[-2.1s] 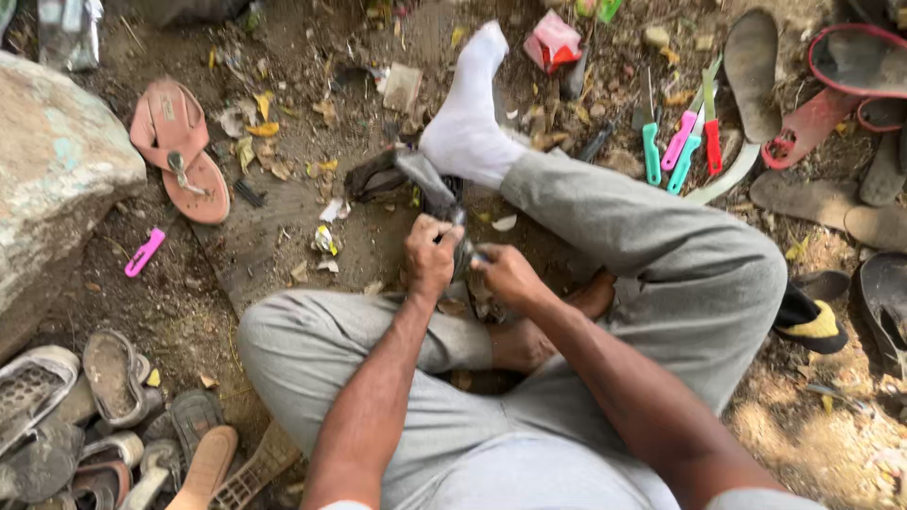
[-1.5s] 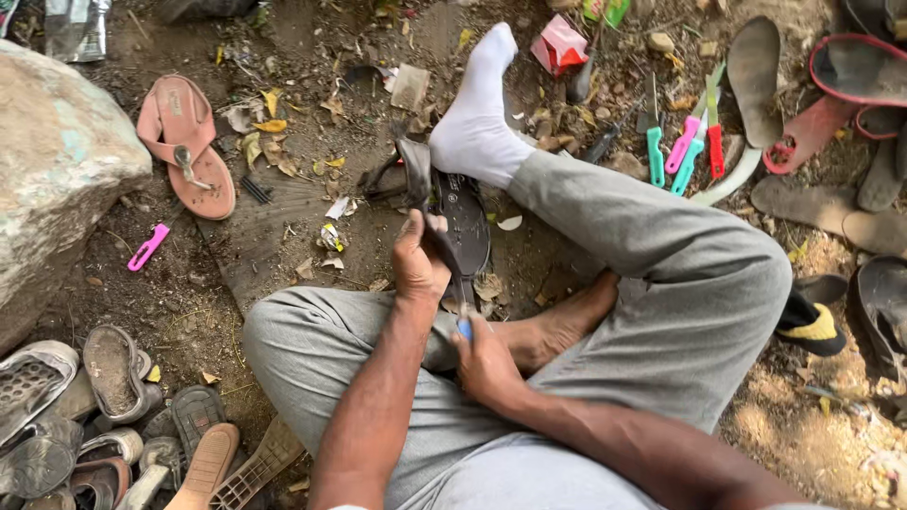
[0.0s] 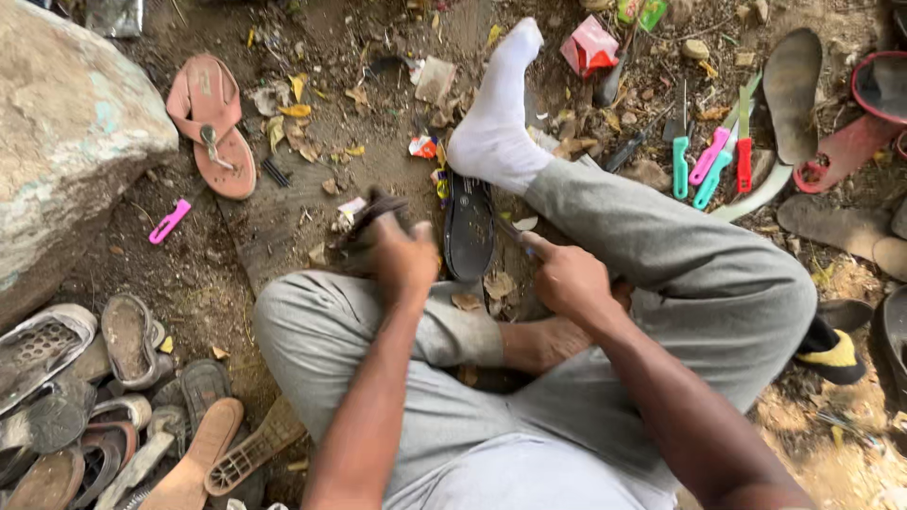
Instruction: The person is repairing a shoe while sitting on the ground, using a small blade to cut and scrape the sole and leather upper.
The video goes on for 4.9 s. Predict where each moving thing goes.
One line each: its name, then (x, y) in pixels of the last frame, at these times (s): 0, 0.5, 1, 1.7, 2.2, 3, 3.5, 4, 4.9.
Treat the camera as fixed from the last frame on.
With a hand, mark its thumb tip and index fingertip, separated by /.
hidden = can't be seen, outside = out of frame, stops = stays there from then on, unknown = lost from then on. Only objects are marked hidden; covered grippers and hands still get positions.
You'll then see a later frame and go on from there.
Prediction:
blue-handled knife: (519, 241) (510, 264) (502, 273) (505, 252) (547, 221) outside (504, 172) (478, 225) (451, 215)
black shoe sole: (469, 229) (469, 229) (469, 229) (451, 244) (193, 292) hidden hidden hidden hidden
dark leather shoe upper: (371, 229) (440, 190) (326, 214) hidden hidden hidden hidden hidden hidden
small tan shoe: hidden hidden outside outside outside (511, 8) (431, 191) (435, 199) (433, 201)
left hand: (423, 233)/(398, 226) (491, 271)/(457, 224) (338, 233)/(312, 218) (446, 244)/(417, 244) (344, 295)/(349, 284) (411, 180)/(398, 174) (418, 221)/(408, 184) (439, 205)/(435, 206) (433, 224)/(434, 229)
right hand: (548, 266)/(533, 249) (523, 280)/(514, 259) (521, 295)/(507, 270) (518, 274)/(517, 250) (553, 246)/(555, 226) (531, 33)/(536, 36) (496, 194)/(496, 210) (486, 238)/(490, 239) (477, 244)/(472, 233)

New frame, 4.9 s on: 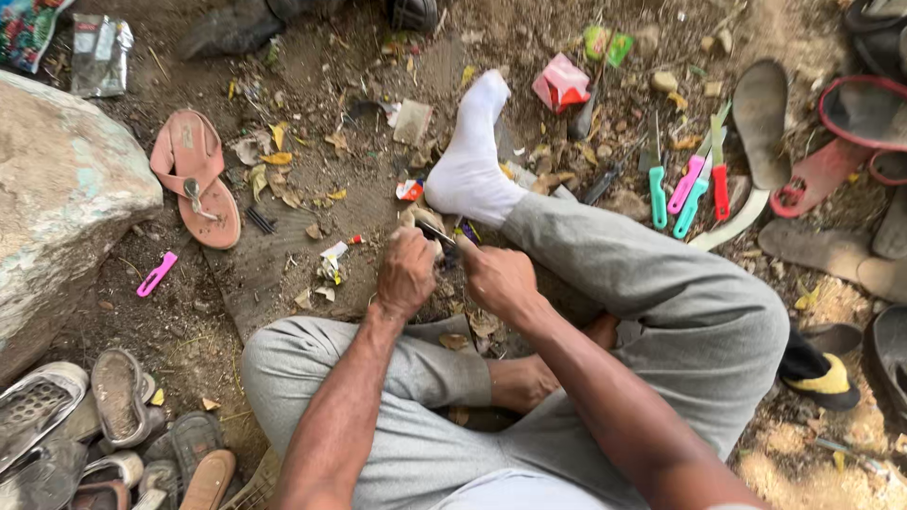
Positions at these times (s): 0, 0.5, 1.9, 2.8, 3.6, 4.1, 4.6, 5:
blue-handled knife: (445, 238) (441, 241) (481, 277) (488, 303) (501, 258) (488, 257) (484, 274) (480, 302)
small tan shoe: (425, 228) (427, 222) (478, 237) (512, 253) (481, 227) (454, 224) (449, 241) (441, 243)
left hand: (427, 246)/(429, 251) (427, 243)/(428, 247) (465, 240)/(473, 236) (487, 272)/(489, 251) (486, 238)/(483, 236) (462, 221)/(455, 231) (443, 221)/(446, 227) (426, 215)/(436, 215)
right hand: (472, 266)/(467, 254) (459, 269)/(461, 258) (475, 291)/(482, 280) (483, 318)/(483, 314) (497, 264)/(495, 253) (483, 262)/(486, 251) (491, 288)/(491, 274) (485, 309)/(483, 298)

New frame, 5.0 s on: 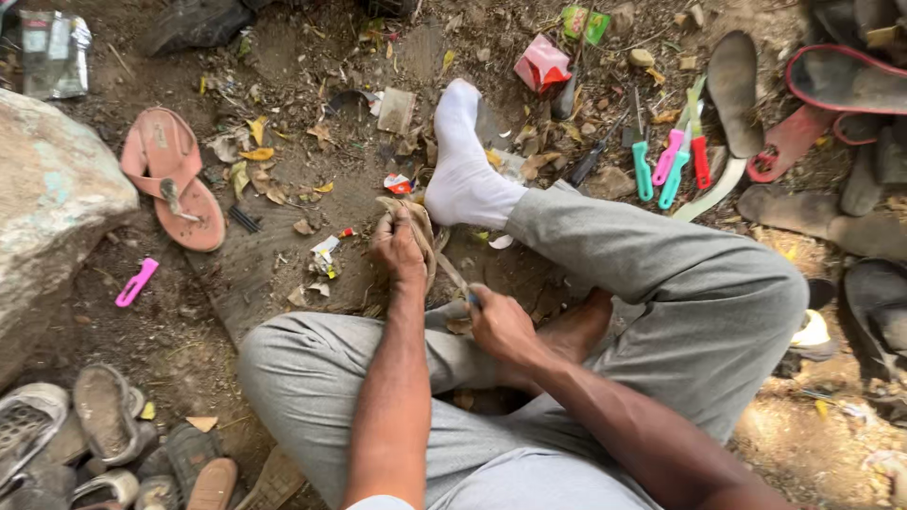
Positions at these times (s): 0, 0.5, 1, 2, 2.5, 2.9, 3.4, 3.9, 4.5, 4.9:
blue-handled knife: (462, 286) (449, 246) (456, 281) (473, 244) (471, 253) (473, 253) (472, 289) (445, 318) (435, 221) (423, 220)
small tan shoe: (415, 231) (421, 236) (417, 233) (411, 229) (435, 245) (442, 250) (442, 238) (443, 241) (432, 244) (427, 248)
left hand: (399, 205)/(409, 203) (391, 197)/(399, 195) (378, 198)/(383, 187) (418, 225)/(398, 206) (405, 222)/(385, 193) (455, 258)/(445, 253) (451, 250)/(445, 251) (440, 235)/(438, 238) (424, 235)/(411, 236) (417, 225)/(411, 243)
right hand: (468, 292)/(465, 282) (460, 259)/(450, 243) (461, 289)/(463, 288) (482, 251)/(477, 238) (480, 261)/(473, 254) (478, 257)/(475, 247) (480, 295)/(478, 290) (446, 329)/(452, 328) (462, 240)/(443, 219) (443, 233)/(430, 223)

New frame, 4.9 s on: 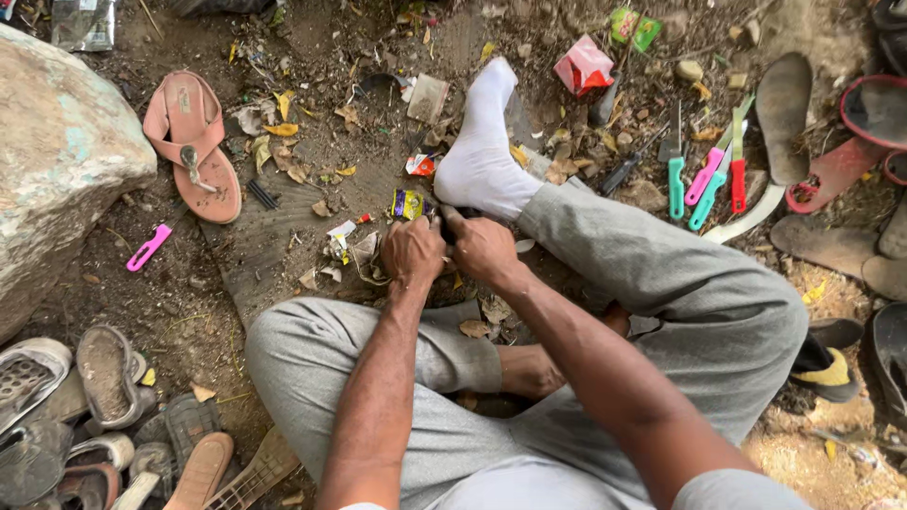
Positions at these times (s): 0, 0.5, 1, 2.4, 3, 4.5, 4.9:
blue-handled knife: (444, 215) (448, 223) (476, 250) (504, 245) (490, 240) (468, 249) (467, 238)
dusty black leather shoe: (220, 6) (220, 6) (220, 6) (220, 6) (220, 6) hidden outside
left hand: (435, 219)/(427, 236) (432, 229)/(425, 248) (434, 257)/(424, 273) (410, 231)/(394, 227) (584, 174)/(566, 177) unknown
right hand: (462, 232)/(450, 219) (469, 245)/(454, 233) (493, 269)/(474, 252) (521, 264)/(510, 240) (510, 253)/(500, 233) (474, 278)/(478, 234) (475, 253)/(473, 221)

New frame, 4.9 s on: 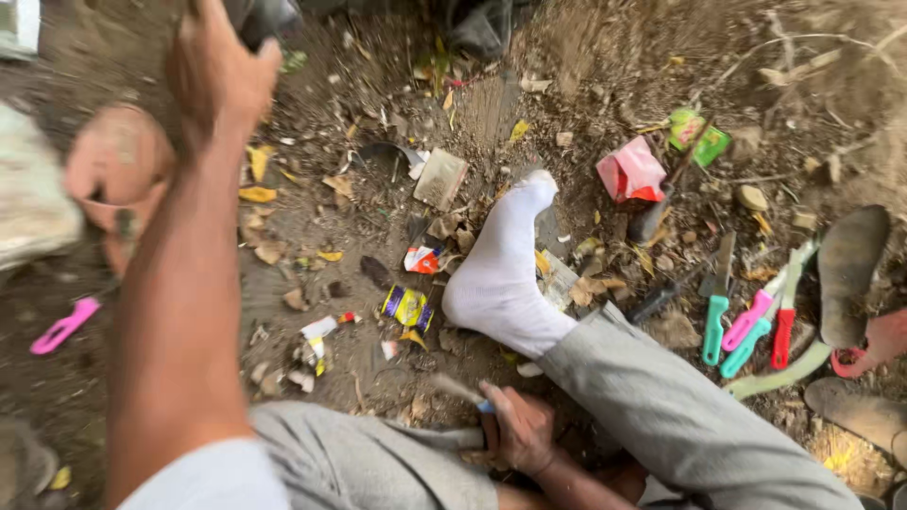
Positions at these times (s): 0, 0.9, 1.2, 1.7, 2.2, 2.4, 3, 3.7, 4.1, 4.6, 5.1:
blue-handled knife: (472, 398) (499, 424) (485, 446) (418, 419) (439, 429) (453, 439) (440, 416) (469, 444) (500, 447) (497, 463) (533, 437)
dusty black leather shoe: (259, 18) (393, 439) (407, 453) (417, 458) (428, 451) (426, 460) (442, 426) (498, 464) (531, 477) outside outside
left hand: (270, 47)/outside (351, 367)/(348, 370) (372, 378)/(377, 376) (390, 393)/(388, 408) (389, 387)/(384, 384) (390, 394)/(382, 381) (413, 382)/(402, 381) (479, 408)/(471, 398) (505, 406)/(499, 399) (522, 453)/(525, 438) (534, 434)/(527, 421)
right hand: (478, 416)/(484, 381) (497, 451)/(503, 431) (491, 475)/(498, 449) (451, 453)/(450, 438) (456, 486)/(456, 464) (471, 483)/(475, 472) (460, 451)/(459, 441) (463, 455)/(463, 446) (492, 460)/(491, 447) (488, 476)/(481, 471) (536, 446)/(527, 440)

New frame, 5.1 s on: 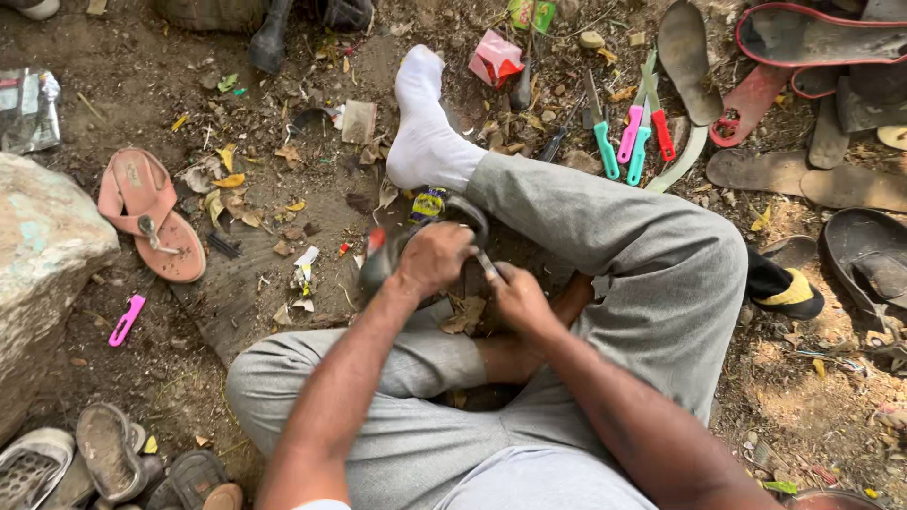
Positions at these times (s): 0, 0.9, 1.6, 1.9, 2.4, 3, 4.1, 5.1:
blue-handled knife: (488, 266) (462, 237) (453, 237) (447, 248) (454, 293) (447, 265) (423, 200) (411, 233)
dusty black leather shoe: (418, 244) (407, 242) (430, 248) (428, 246) (426, 248) (419, 244) (380, 257) (403, 274)
left hand: (473, 246)/(467, 242) (450, 205)/(442, 200) (443, 228)/(430, 223) (434, 216)/(422, 218) (432, 215)/(419, 217) (417, 203)/(411, 210) (356, 248)/(299, 239) (389, 233)/(386, 251)
right hand: (489, 269)/(487, 274) (461, 245)/(463, 244) (458, 245)/(458, 242) (447, 251)/(452, 256) (449, 288)/(457, 285) (448, 273)/(456, 274) (440, 215)/(445, 217) (429, 251)/(409, 232)

